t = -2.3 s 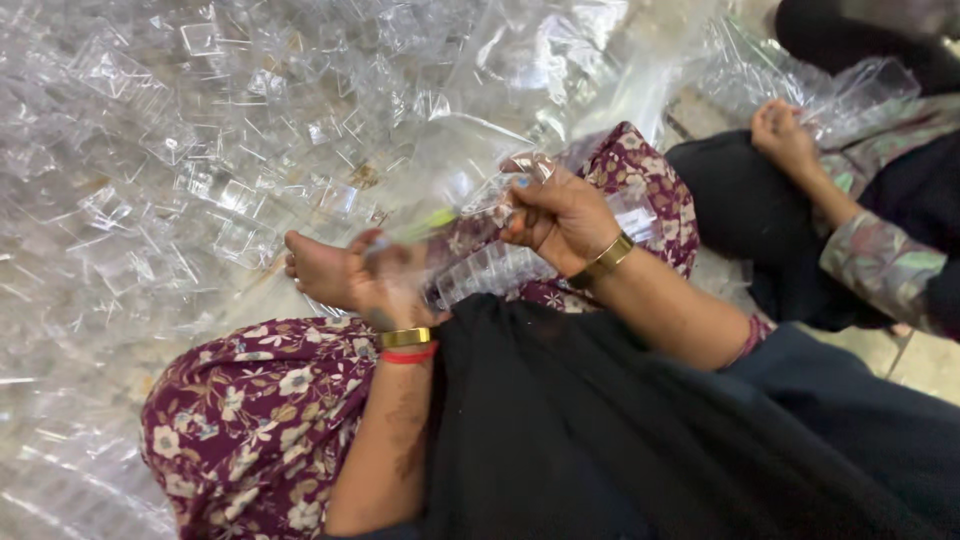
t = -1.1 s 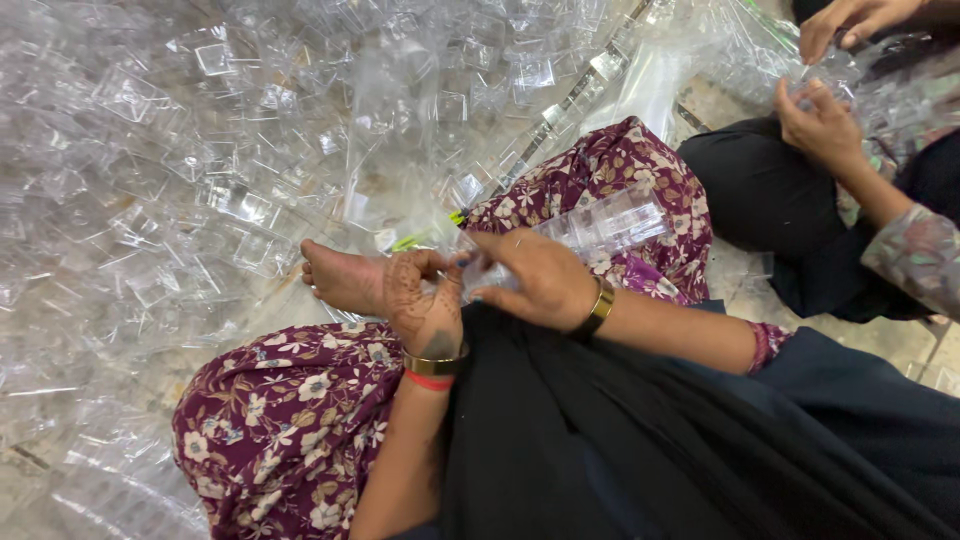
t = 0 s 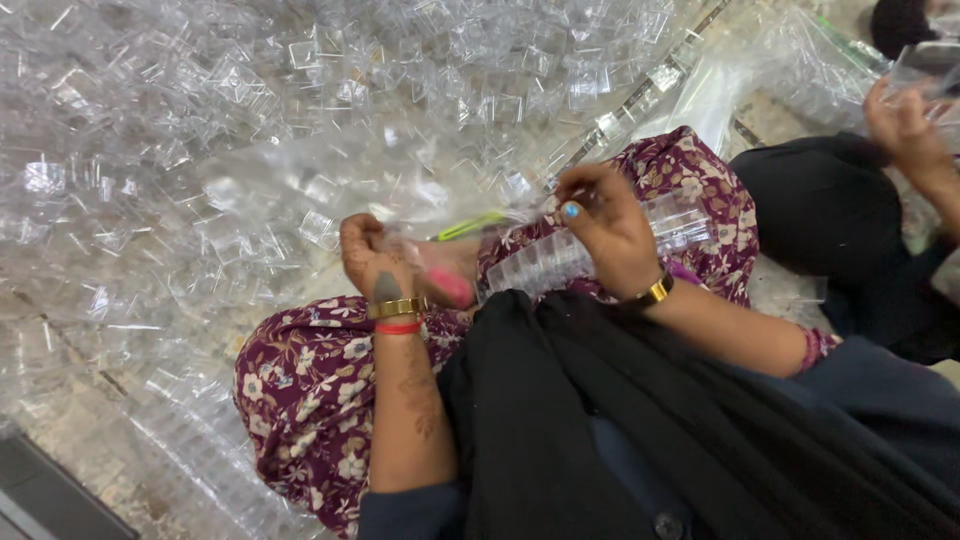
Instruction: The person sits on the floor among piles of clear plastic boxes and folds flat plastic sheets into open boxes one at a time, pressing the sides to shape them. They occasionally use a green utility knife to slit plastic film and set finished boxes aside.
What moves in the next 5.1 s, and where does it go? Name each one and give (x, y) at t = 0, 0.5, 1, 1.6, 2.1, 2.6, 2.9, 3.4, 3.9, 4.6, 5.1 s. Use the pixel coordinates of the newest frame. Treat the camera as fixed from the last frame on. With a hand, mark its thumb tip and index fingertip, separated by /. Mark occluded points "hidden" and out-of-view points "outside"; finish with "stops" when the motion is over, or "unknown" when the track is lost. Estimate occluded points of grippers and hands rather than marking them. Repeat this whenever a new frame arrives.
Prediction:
clear plastic bag: (390, 187) (590, 223) (581, 225) (490, 236) (700, 117) (672, 124) (637, 64) (610, 41) (608, 105) (611, 143) (553, 223)
stack of clear plastic boxes: (588, 249) (588, 249) (588, 249) (621, 234) (615, 233) (613, 232) (575, 200) (557, 177) (573, 220) (531, 215) (533, 202)
left hand: (397, 239)/(384, 220) (636, 347)/(659, 325) (487, 255)/(496, 231) (555, 284)/(556, 238) (538, 268)/(518, 216) (528, 295)/(503, 249) (526, 279)/(503, 240) (514, 268)/(473, 222) (511, 313)/(464, 266) (516, 297)/(464, 266) (514, 212)/(541, 209)
right hand: (571, 224)/(566, 197) (525, 209)/(525, 156) (540, 246)/(525, 197) (563, 262)/(548, 200) (757, 93)/(755, 65) (707, 177)/(692, 173) (670, 92)/(639, 96) (692, 48)/(665, 49) (624, 125)/(618, 128) (610, 211)/(580, 207) (589, 316)/(558, 312)

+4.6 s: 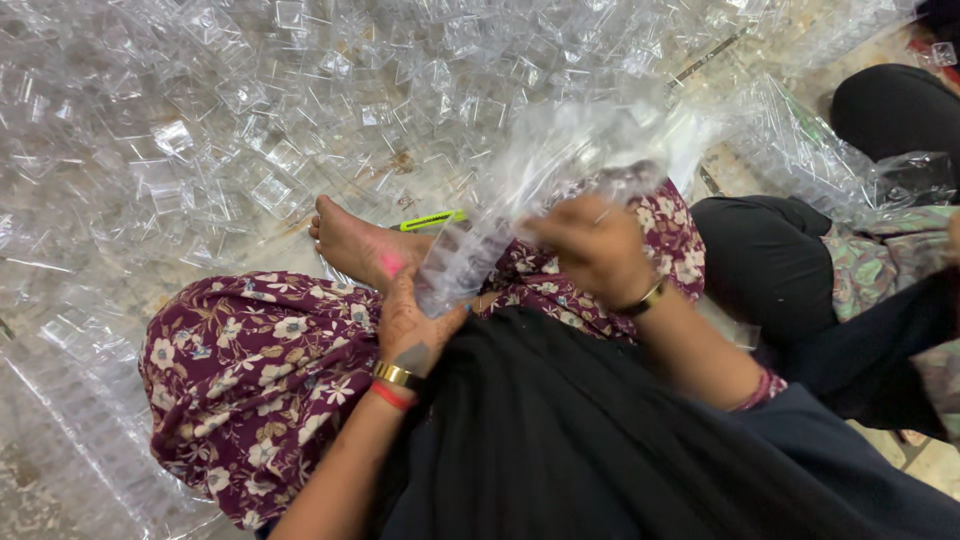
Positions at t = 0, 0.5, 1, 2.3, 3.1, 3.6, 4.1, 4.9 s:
clear plastic bag: (578, 165) (511, 235) (486, 266) (400, 275) (413, 285) stops
stack of clear plastic boxes: (495, 225) (500, 213) (465, 241) (391, 260) (413, 249) stops
green utility knife: (432, 222) (432, 222) (432, 222) (432, 222) (512, 194) (388, 218) (460, 137) (458, 134)
small clear plastic box: hidden hidden hidden hidden hidden (273, 178) (412, 156) (396, 137)
left hand: (465, 304)/(418, 264) (479, 218)/(506, 220) (431, 278)/(438, 258) (359, 306)/(329, 278) (305, 283)/(307, 289) (316, 204)/(283, 180) (410, 188)/(373, 111) (408, 169)/(354, 111)
right hand: (568, 233)/(539, 224) (531, 334)/(500, 325) (519, 397)/(499, 400) (477, 329)/(450, 326) (533, 195)/(526, 188) (417, 224)/(401, 206) (456, 152)/(444, 142) (456, 141)/(437, 142)

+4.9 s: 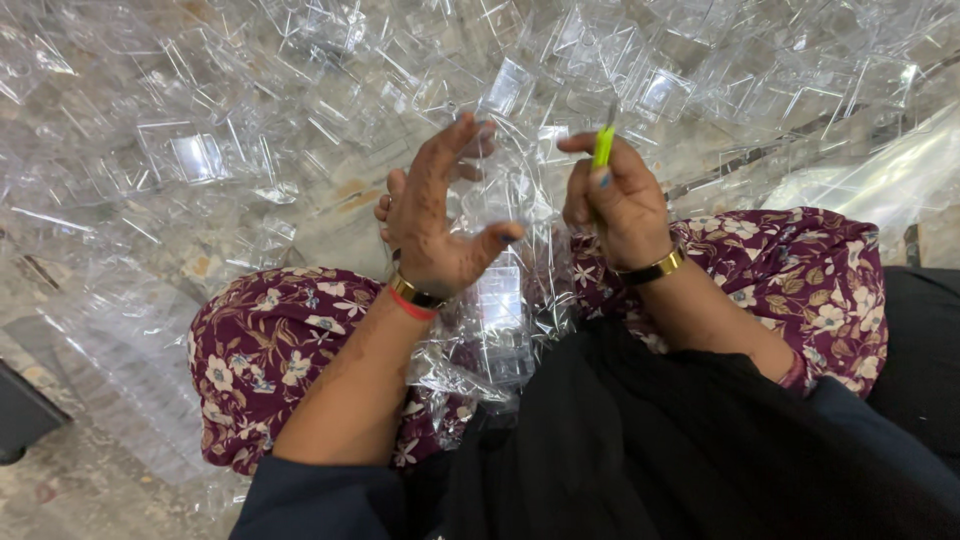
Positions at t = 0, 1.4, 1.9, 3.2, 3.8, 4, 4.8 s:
green utility knife: (603, 150) (573, 237) (576, 216) (566, 216) (573, 212) (567, 190) (574, 214)
small clear plastic box: (522, 180) (521, 225) (520, 199) (513, 221) (509, 198) (510, 203) (487, 191)
left hand: (530, 238)/(464, 120) (547, 271)/(494, 172) (473, 177)/(516, 142) (460, 196)/(521, 182) (463, 211)/(509, 142) (491, 234)/(495, 141) (413, 144)/(493, 142)
right hand: (600, 169)/(568, 151) (543, 252)/(572, 229) (538, 230)/(551, 182) (541, 277)/(563, 209) (539, 247)/(571, 210) (536, 261)/(567, 194) (545, 256)/(565, 212)

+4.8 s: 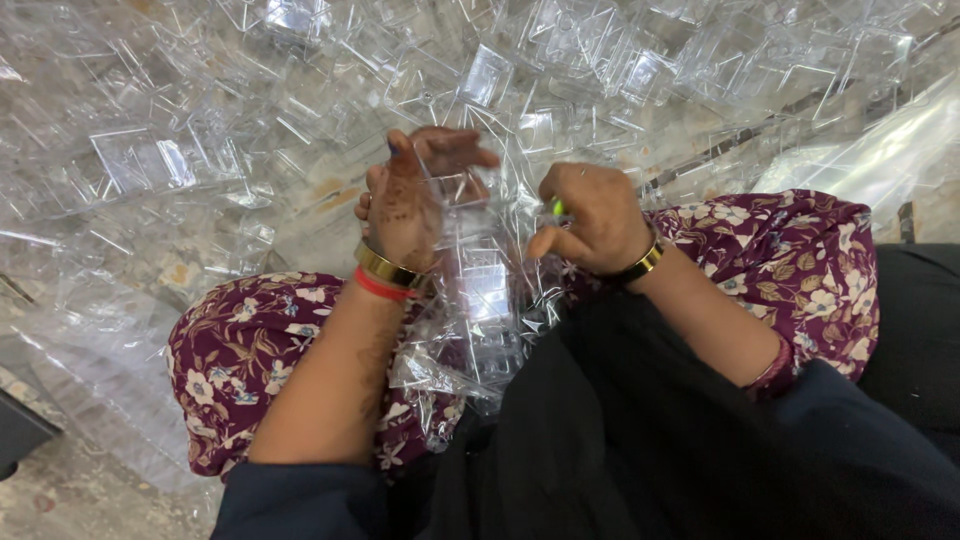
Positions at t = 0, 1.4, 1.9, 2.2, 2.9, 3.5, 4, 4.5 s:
green utility knife: (558, 208) (577, 179) (626, 196) (643, 217) (599, 169) (661, 300) (683, 472) (657, 450)
small clear plastic box: (468, 187) (432, 118) hidden hidden hidden hidden hidden hidden
small clear plastic box: hidden hidden hidden hidden (407, 109) (589, 310) (587, 417) (579, 502)
left hand: (386, 142)/(473, 135) (380, 100)/(410, 54) (354, 135)/(302, 115) (351, 149)/(311, 134) (440, 123)/(426, 102) (579, 349)/(559, 272) (574, 525)/(552, 323) outside/(523, 526)
right hand: (530, 253)/(551, 205) (545, 193)/(570, 177) (591, 206)/(618, 191) (611, 221)/(634, 206) (581, 178)/(596, 166) (628, 334)/(644, 231) (632, 471)/(655, 396) (591, 530)/(648, 409)

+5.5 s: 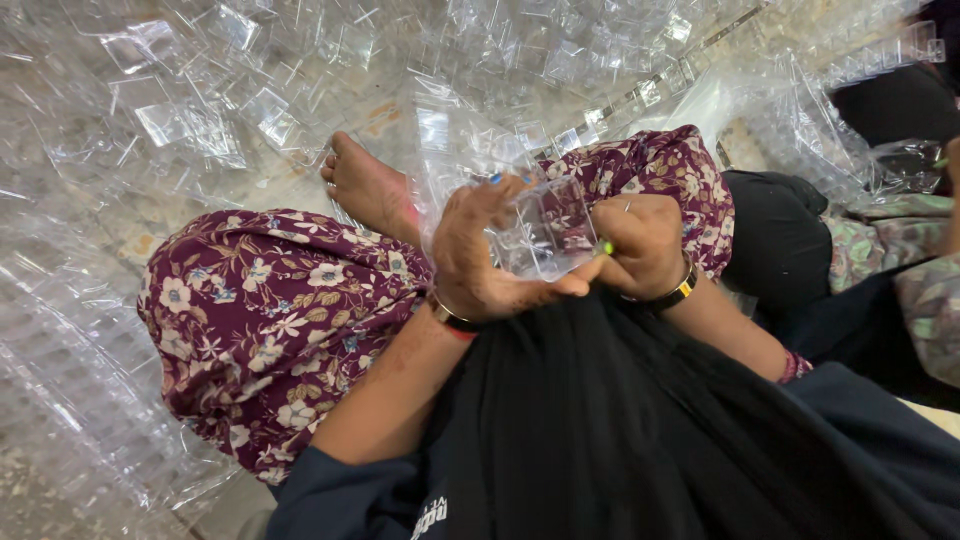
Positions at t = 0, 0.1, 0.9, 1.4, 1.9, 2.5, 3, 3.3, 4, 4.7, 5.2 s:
green utility knife: (606, 247) (618, 237) (598, 210) (611, 255) (594, 217) (597, 258) (613, 221) (597, 214) (615, 205) (618, 247) (602, 223)
left hand: (584, 290)/(508, 170) (566, 282)/(497, 166) (591, 293)/(526, 206) (470, 184)/(519, 195) (538, 286)/(501, 225) (511, 234)/(486, 192) (492, 219)/(544, 193) (513, 238)/(531, 193) (513, 227)/(534, 189) (524, 254)/(531, 179) (562, 315)/(528, 191)
right hand: (568, 269)/(605, 237) (582, 277)/(604, 227) (566, 277)/(595, 207) (586, 290)/(603, 248) (561, 303)/(587, 208) (553, 273)/(592, 247) (578, 287)/(601, 217) (563, 293)/(592, 208) (581, 272)/(606, 205) (578, 265)/(607, 240) (560, 285)/(593, 214)

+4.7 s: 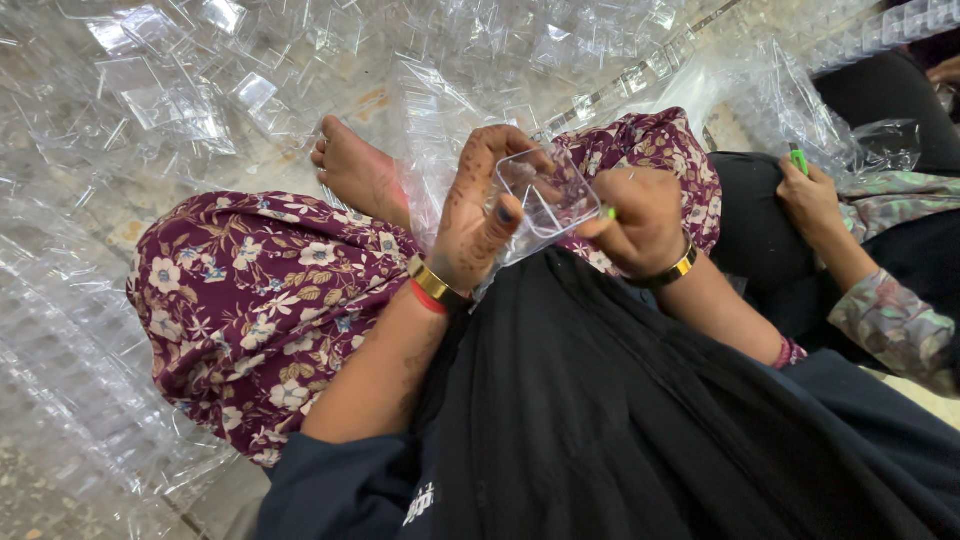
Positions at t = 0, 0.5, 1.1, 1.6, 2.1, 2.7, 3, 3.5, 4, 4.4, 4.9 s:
clear plastic bag: (447, 143) (447, 143) (447, 143) (447, 143) (463, 167) (465, 179) stops
green utility knife: (609, 214) (593, 191) (592, 181) (583, 215) (614, 146) (554, 131) (546, 125) (543, 127) (543, 133) (536, 145) (535, 143)
small clear plastic box: (546, 195) (540, 204) (533, 201) (533, 205) (472, 176) hidden hidden hidden hidden hidden hidden
small clear plastic box: hidden hidden hidden hidden hidden hidden hidden hidden hidden (333, 13) (373, 46)
left hand: (517, 213)/(522, 146) (555, 274)/(520, 153) (556, 265)/(508, 155) (564, 263)/(513, 165) (421, 139)/(480, 149) (289, 124)/(274, 123) (294, 141)/(278, 142) (299, 134)/(280, 119) (326, 87)/(289, 42) (336, 48)/(343, 4) (385, 57)/(340, 26)
right hand: (570, 232)/(598, 210) (554, 253)/(584, 185) (556, 250)/(583, 185) (550, 243)/(580, 205) (676, 99)/(619, 147) (584, 65)/(557, 92) (571, 59)/(546, 90) (571, 56)/(544, 91) (566, 61)/(541, 94) (549, 73)/(531, 103) (531, 76)/(518, 96)

